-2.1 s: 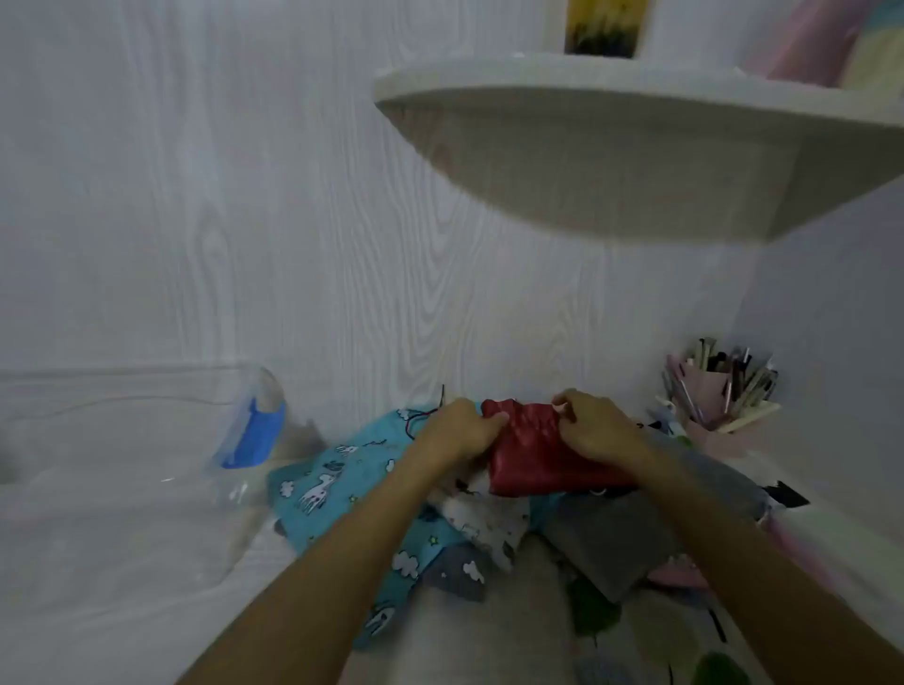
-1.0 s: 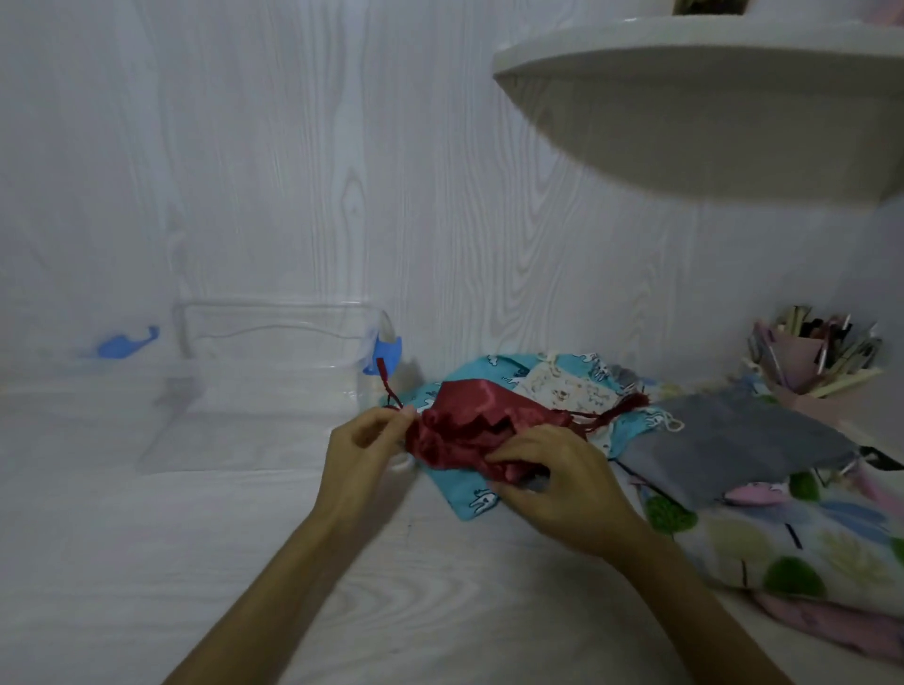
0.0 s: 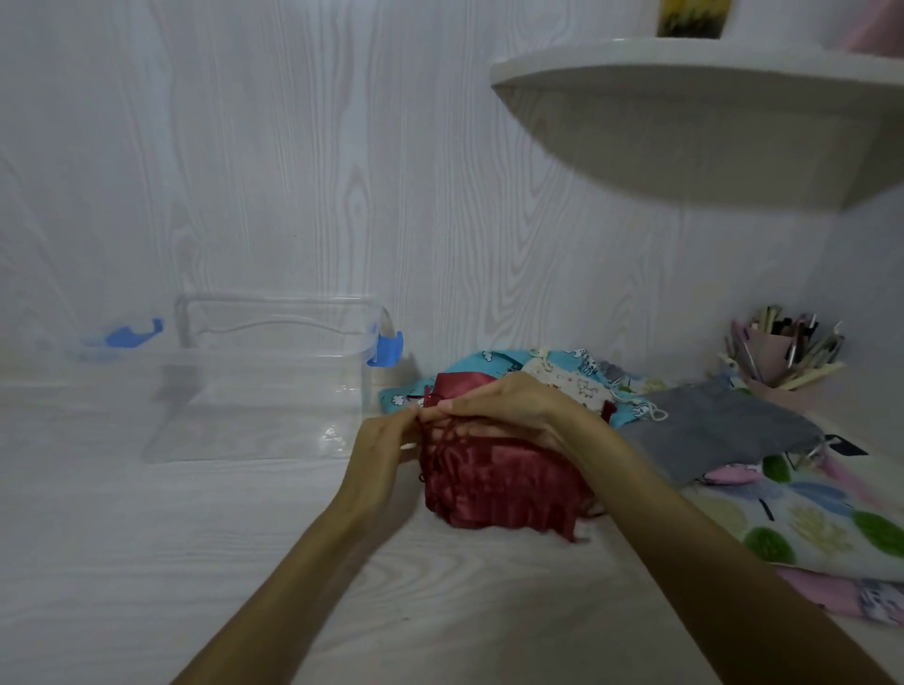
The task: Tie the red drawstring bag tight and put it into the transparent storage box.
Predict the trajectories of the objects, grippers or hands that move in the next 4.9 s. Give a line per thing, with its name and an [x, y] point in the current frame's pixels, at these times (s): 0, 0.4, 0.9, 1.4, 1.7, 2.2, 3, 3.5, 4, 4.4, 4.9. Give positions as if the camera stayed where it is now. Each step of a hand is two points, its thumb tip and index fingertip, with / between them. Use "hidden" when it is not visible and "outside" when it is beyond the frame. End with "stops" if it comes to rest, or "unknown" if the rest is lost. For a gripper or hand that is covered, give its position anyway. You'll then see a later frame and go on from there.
red satin drawstring bag: [501, 469] [509, 462] [507, 479] [500, 464] [500, 468] [471, 430] [465, 426] [461, 430] [461, 435] [461, 424] [465, 406]
left hand: [417, 405]/[453, 406] [368, 384]/[365, 404] [431, 457]/[473, 421] [429, 473]/[439, 460] [432, 486]/[437, 469] [385, 434]/[371, 454] [367, 404]/[376, 434] [351, 393]/[373, 443] [399, 491]/[390, 468] [379, 442]/[371, 469] [331, 439]/[311, 446]
right hand: [438, 408]/[439, 412] [485, 369]/[481, 359] [446, 395]/[442, 385] [575, 537]/[568, 518] [567, 539]/[566, 538] [536, 448]/[533, 454] [544, 460]/[540, 467] [551, 430]/[569, 459] [552, 431]/[568, 456] [566, 399]/[589, 436] [646, 400]/[653, 419]

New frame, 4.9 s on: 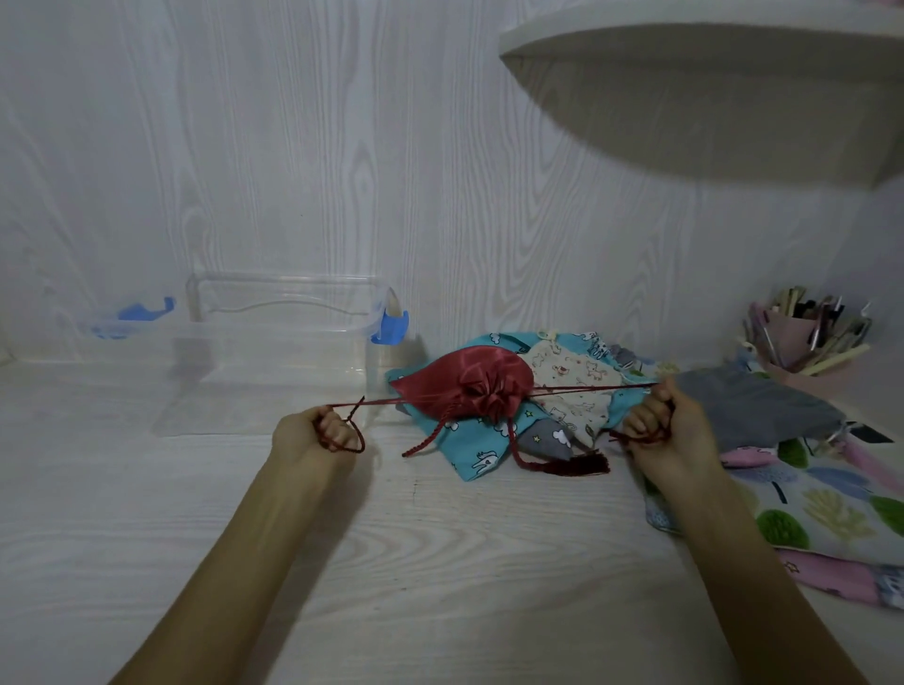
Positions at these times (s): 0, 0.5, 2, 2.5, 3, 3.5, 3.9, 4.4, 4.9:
red satin drawstring bag: [470, 384] [471, 394] [451, 422] [467, 424] [470, 434] [485, 446] [478, 406] [465, 381] [456, 360]
left hand: [337, 415]/[316, 420] [327, 431]/[308, 442] [422, 372]/[443, 362] [465, 388]/[485, 388] [485, 431]/[501, 446] [520, 405]/[529, 444] [504, 346]/[528, 364] [491, 319]/[502, 344] [477, 305]/[490, 311]
right hand: [658, 381]/[664, 400] [602, 394]/[597, 425] [446, 390]/[443, 403] [463, 374]/[452, 375] [520, 405]/[503, 408] [441, 359]/[429, 344] [531, 292]/[509, 293] [495, 324]/[488, 320] [580, 287]/[595, 352]

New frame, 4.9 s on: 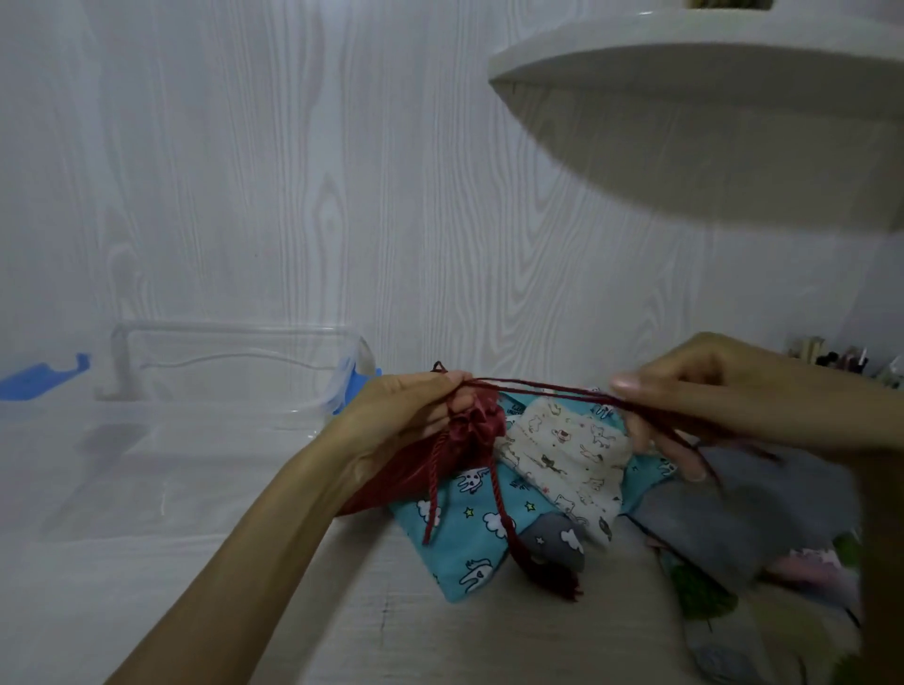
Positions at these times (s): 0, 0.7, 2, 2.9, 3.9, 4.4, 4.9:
red satin drawstring bag: [438, 455] [435, 465] [475, 444] [475, 441] [489, 433] [497, 448] [505, 470]
left hand: [465, 371]/[481, 378] [488, 408]/[496, 393] [485, 419]/[493, 400] [476, 414]/[484, 405] [464, 378]/[487, 387] [498, 426]/[514, 439] [531, 451]/[528, 490]
right hand: [609, 375]/[628, 458] [486, 406]/[477, 395] [494, 424]/[487, 428] [565, 365]/[556, 344] [534, 462]/[530, 478] [533, 462]/[554, 485] [443, 388]/[427, 414]

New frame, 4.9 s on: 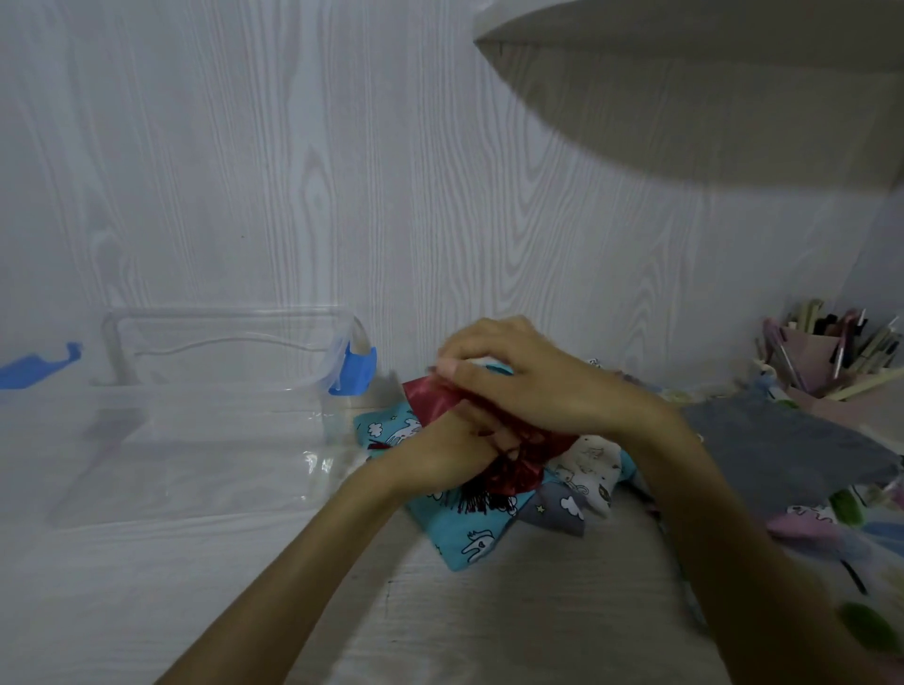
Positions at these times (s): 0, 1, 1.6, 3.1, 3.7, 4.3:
red satin drawstring bag: [501, 441] [503, 405] [504, 408] [471, 418] [493, 387] [485, 413]
left hand: [528, 422]/[526, 460] [494, 386]/[511, 418] [487, 390]/[501, 394] [478, 366]/[469, 362] [462, 356]/[459, 360] [460, 423]/[397, 440]
right hand: [436, 360]/[422, 387] [506, 345]/[502, 367] [585, 348]/[592, 316] [477, 374]/[471, 398] [534, 359]/[534, 360] [537, 420]/[533, 373]

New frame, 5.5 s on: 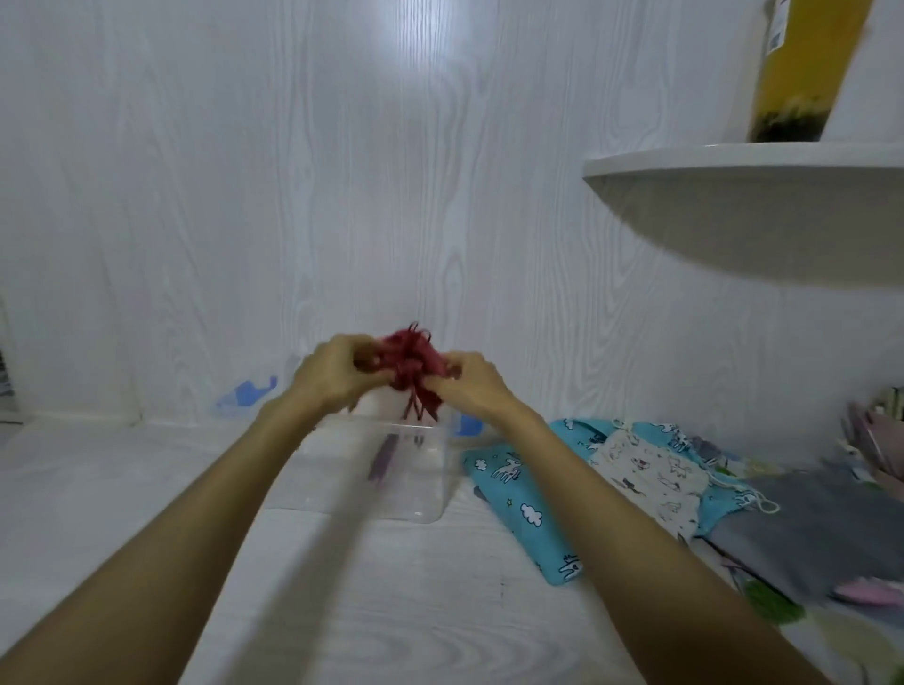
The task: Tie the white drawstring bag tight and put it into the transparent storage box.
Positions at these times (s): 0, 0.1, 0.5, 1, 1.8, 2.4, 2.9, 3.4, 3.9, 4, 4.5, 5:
red satin drawstring bag: [410, 367] [402, 441] [392, 470] stops
white cat-print drawstring bag: [650, 480] [650, 480] [650, 480] [640, 474] [600, 471] [619, 448] [621, 452] [607, 470] [608, 472] [617, 450] [619, 444] [617, 465]
left hand: [398, 375]/[392, 356] [391, 412]/[386, 395] [469, 369]/[473, 369] [567, 412]/[577, 465] [556, 435]/[558, 407] [536, 380]/[551, 393] [517, 390]/[523, 393] [534, 394]/[561, 418] [568, 436]/[570, 446] [565, 431]/[566, 435] [565, 398]/[574, 399] [589, 411]/[599, 440]
right hand: [424, 378]/[421, 377] [432, 407]/[424, 409] [517, 407]/[503, 408] [600, 498]/[591, 480] [597, 431]/[592, 424] [650, 408]/[658, 444] [723, 398]/[730, 410] [671, 452]/[685, 471] [589, 453]/[599, 460] [594, 413]/[596, 413] [587, 442]/[594, 433] [607, 436]/[613, 457]

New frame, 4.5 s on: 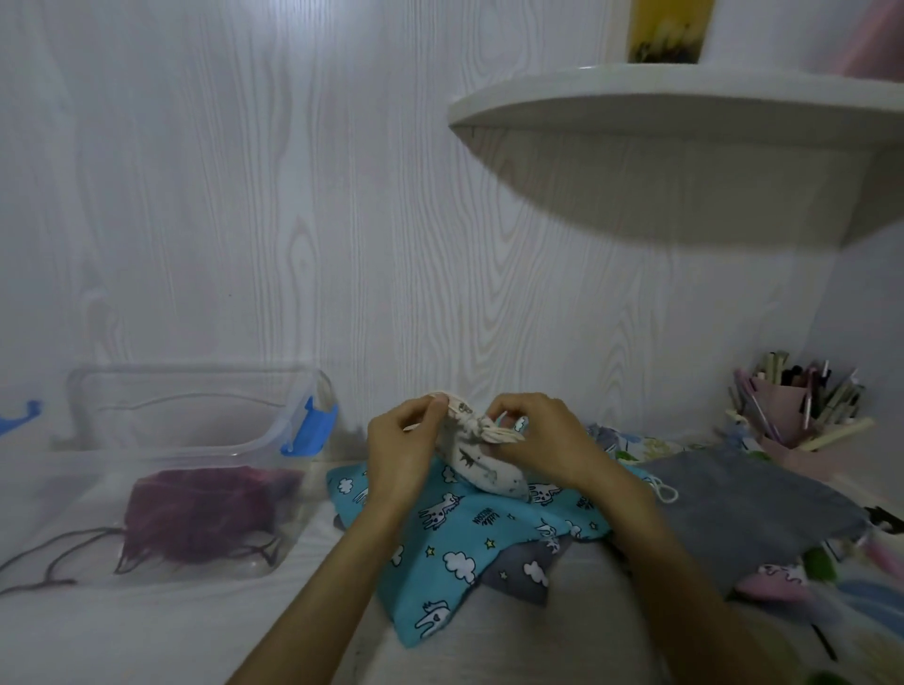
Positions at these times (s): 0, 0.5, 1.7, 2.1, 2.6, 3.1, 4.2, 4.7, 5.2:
white cat-print drawstring bag: [482, 452] [481, 481] [505, 499] [500, 491] [485, 486] [478, 484] [483, 475] stops
left hand: [440, 392]/[451, 392] [467, 405]/[484, 438] [528, 490]/[484, 514] [507, 447]/[535, 478] [482, 431]/[494, 466] [468, 408]/[483, 447] [483, 434]/[493, 416] [472, 424]/[471, 413] [473, 419]/[470, 402]
right hand: [470, 443]/[475, 431] [488, 434]/[496, 460] [490, 405]/[520, 444] [498, 373]/[462, 401] [515, 439]/[499, 444] [501, 406]/[499, 424] [480, 434]/[458, 424] [470, 439]/[473, 442] [474, 429]/[461, 429]

